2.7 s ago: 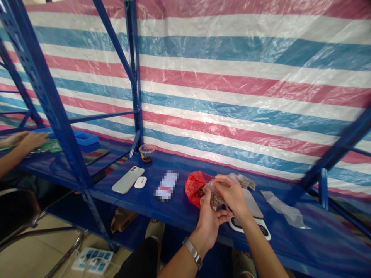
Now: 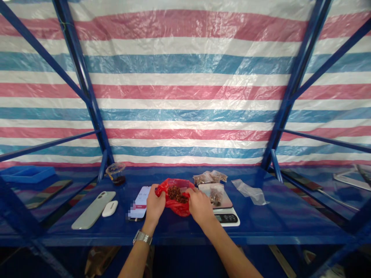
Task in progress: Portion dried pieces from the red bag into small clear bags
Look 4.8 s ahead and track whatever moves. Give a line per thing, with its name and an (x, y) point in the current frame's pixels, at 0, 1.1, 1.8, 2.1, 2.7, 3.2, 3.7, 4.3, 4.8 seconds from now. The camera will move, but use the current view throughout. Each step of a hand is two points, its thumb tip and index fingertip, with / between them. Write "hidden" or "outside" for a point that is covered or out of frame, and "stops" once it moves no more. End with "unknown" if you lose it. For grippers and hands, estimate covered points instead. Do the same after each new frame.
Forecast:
small clear zip bag: (215, 196) (215, 196) (186, 191) (180, 195) (183, 195) (202, 186) (213, 195) stops
left hand: (161, 191)/(162, 188) (183, 195)/(187, 192) (188, 194)/(185, 190) (181, 194)/(183, 192) (182, 196)/(185, 194) (191, 196)/(188, 183) (193, 199)/(190, 184) (191, 202)/(198, 196) (195, 204)/(203, 199)
right hand: (191, 197)/(186, 194) (220, 185)/(223, 186) (187, 185)/(184, 179) (179, 186)/(175, 185) (182, 188)/(180, 183) (208, 181)/(208, 179) (226, 183)/(222, 181) (233, 185)/(228, 184) (229, 186)/(225, 186)

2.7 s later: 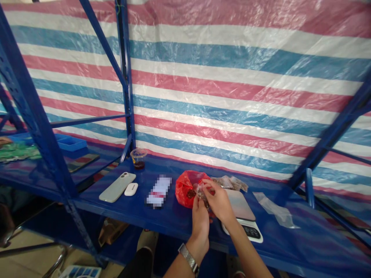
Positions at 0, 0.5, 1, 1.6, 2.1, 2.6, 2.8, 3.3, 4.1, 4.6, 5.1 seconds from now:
small clear zip bag: (202, 194) (226, 190) (238, 202) (238, 202) (238, 202) (238, 202) (239, 201) (219, 192) (198, 192) (203, 191) (229, 193)
left hand: (201, 195)/(202, 193) (216, 198)/(212, 183) (216, 201)/(213, 185) (214, 203)/(221, 199) (218, 207)/(226, 203) (221, 210)/(229, 207) (223, 211)/(232, 208) (221, 194)/(215, 191) (201, 192)/(205, 195) (204, 193)/(202, 186) (217, 199)/(211, 183)
right hand: (203, 187)/(201, 181) (236, 186)/(233, 184) (251, 193)/(246, 189) (259, 197)/(252, 195) (254, 197)/(247, 196) (248, 194)/(244, 193) (243, 196)/(242, 191) (219, 185)/(217, 177) (198, 184)/(193, 182) (206, 186)/(204, 181) (237, 188)/(234, 186)

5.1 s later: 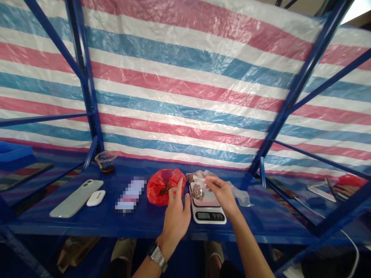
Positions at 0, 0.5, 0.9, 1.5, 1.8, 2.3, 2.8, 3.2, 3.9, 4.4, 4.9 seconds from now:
small clear zip bag: (198, 187) (205, 196) (205, 196) (205, 196) (205, 196) (200, 199) (192, 199) (194, 199) (195, 201) (191, 201) (217, 167)
left hand: (187, 194)/(182, 180) (186, 196)/(185, 184) (186, 198)/(187, 188) (188, 200)/(191, 191) (190, 201)/(192, 191) (198, 191)/(198, 192) (193, 192)/(193, 194) (193, 191)/(194, 195) (193, 193)/(193, 195) (190, 192)/(194, 196) (186, 190)/(191, 193)
right hand: (205, 181)/(203, 180) (219, 184)/(215, 183) (225, 188)/(221, 188) (219, 188)/(215, 189) (215, 186)/(212, 189) (203, 188)/(201, 193) (197, 190)/(195, 193) (197, 190)/(196, 194) (194, 192)/(192, 197) (193, 193)/(193, 198) (218, 165)/(218, 166)

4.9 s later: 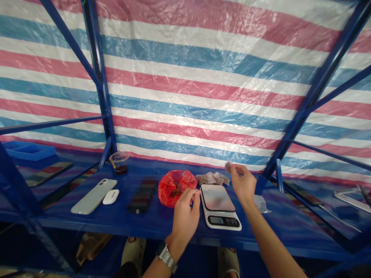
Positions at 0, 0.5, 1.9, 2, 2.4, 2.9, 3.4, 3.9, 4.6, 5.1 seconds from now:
red plastic bag of dried pieces: (176, 187) (176, 187) (176, 187) (176, 187) (176, 187) (176, 187) (175, 185) (183, 189) stops
small clear zip bag: (230, 169) (206, 176) hidden hidden hidden hidden hidden hidden hidden hidden
small clear zip bag: (259, 202) (259, 202) (201, 204) (201, 206) (192, 208) (182, 201) (168, 190) (167, 187) (166, 184) (163, 182)
left hand: (198, 192)/(203, 195) (198, 195)/(203, 200) (203, 197)/(201, 191) (201, 198)/(200, 192) (200, 200)/(201, 201) (186, 201)/(189, 195) (172, 195)/(170, 192) (170, 194)/(171, 188) (177, 189)/(174, 183) (177, 184)/(175, 180)
right hand: (231, 166)/(230, 167) (211, 172)/(210, 178) (202, 200)/(201, 197) (201, 200)/(200, 200) (196, 202)/(196, 204) (200, 198)/(196, 196) (181, 187)/(177, 186) (196, 194)/(195, 190) (191, 190)/(188, 186) (190, 192)/(180, 189)

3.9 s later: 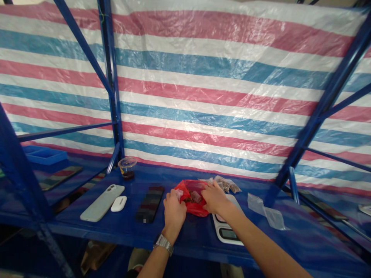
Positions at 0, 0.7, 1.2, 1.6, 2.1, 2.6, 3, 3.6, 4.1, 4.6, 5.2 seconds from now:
red plastic bag of dried pieces: (192, 197) (194, 198) (193, 198) (195, 198) (195, 199) (202, 201) (202, 201) (202, 201) (202, 201) (205, 203) (199, 201)
small clear zip bag: (177, 195) (176, 192) (173, 190) (177, 188) (179, 187) (187, 195) (194, 200) (192, 200) (198, 216) (186, 212) (174, 193)
small clear scoop cup: (196, 197) (195, 192) (194, 196) (195, 198) (194, 192) (194, 192) (195, 197) (193, 197) (195, 190) (196, 209) (199, 201)
left hand: (179, 202)/(180, 196) (186, 197)/(182, 190) (186, 191)/(184, 187) (189, 190)/(184, 184) (182, 189)/(177, 184) (186, 196)/(186, 189) (188, 201)/(193, 196) (190, 200)/(191, 195) (199, 216)/(193, 215) (188, 202)/(184, 201) (177, 195)/(173, 192)
right hand: (206, 203)/(204, 199) (200, 198)/(197, 194) (200, 201)/(189, 197) (200, 203)/(191, 196) (197, 198)/(194, 189) (198, 196)/(194, 187) (199, 202)/(191, 196) (199, 201)/(185, 198) (199, 193)/(193, 187) (198, 216)/(193, 210) (203, 206)/(196, 200)

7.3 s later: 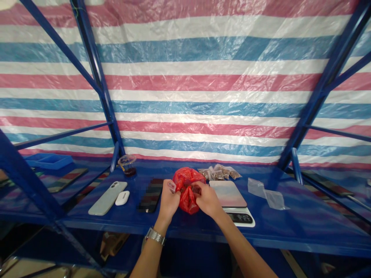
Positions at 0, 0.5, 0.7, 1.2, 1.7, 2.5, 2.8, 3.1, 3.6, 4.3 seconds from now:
small clear scoop cup: (196, 190) hidden hidden hidden (195, 190) (192, 191) (194, 189) (192, 183) (183, 187) (194, 179)
left hand: (177, 193)/(174, 185) (178, 190)/(174, 185) (176, 190)/(172, 184) (180, 189)/(169, 187) (176, 203)/(172, 191) (179, 198)/(175, 190) (176, 191)/(174, 185) (175, 182)/(173, 184) (181, 192)/(183, 188) (176, 186)/(171, 190)
right hand: (195, 194)/(189, 188) (194, 199)/(186, 190) (193, 198)/(186, 190) (193, 198)/(188, 190) (202, 195)/(195, 186) (198, 198)/(190, 190) (195, 192)/(191, 186) (194, 186)/(189, 180) (188, 191)/(177, 184) (195, 183)/(189, 176)

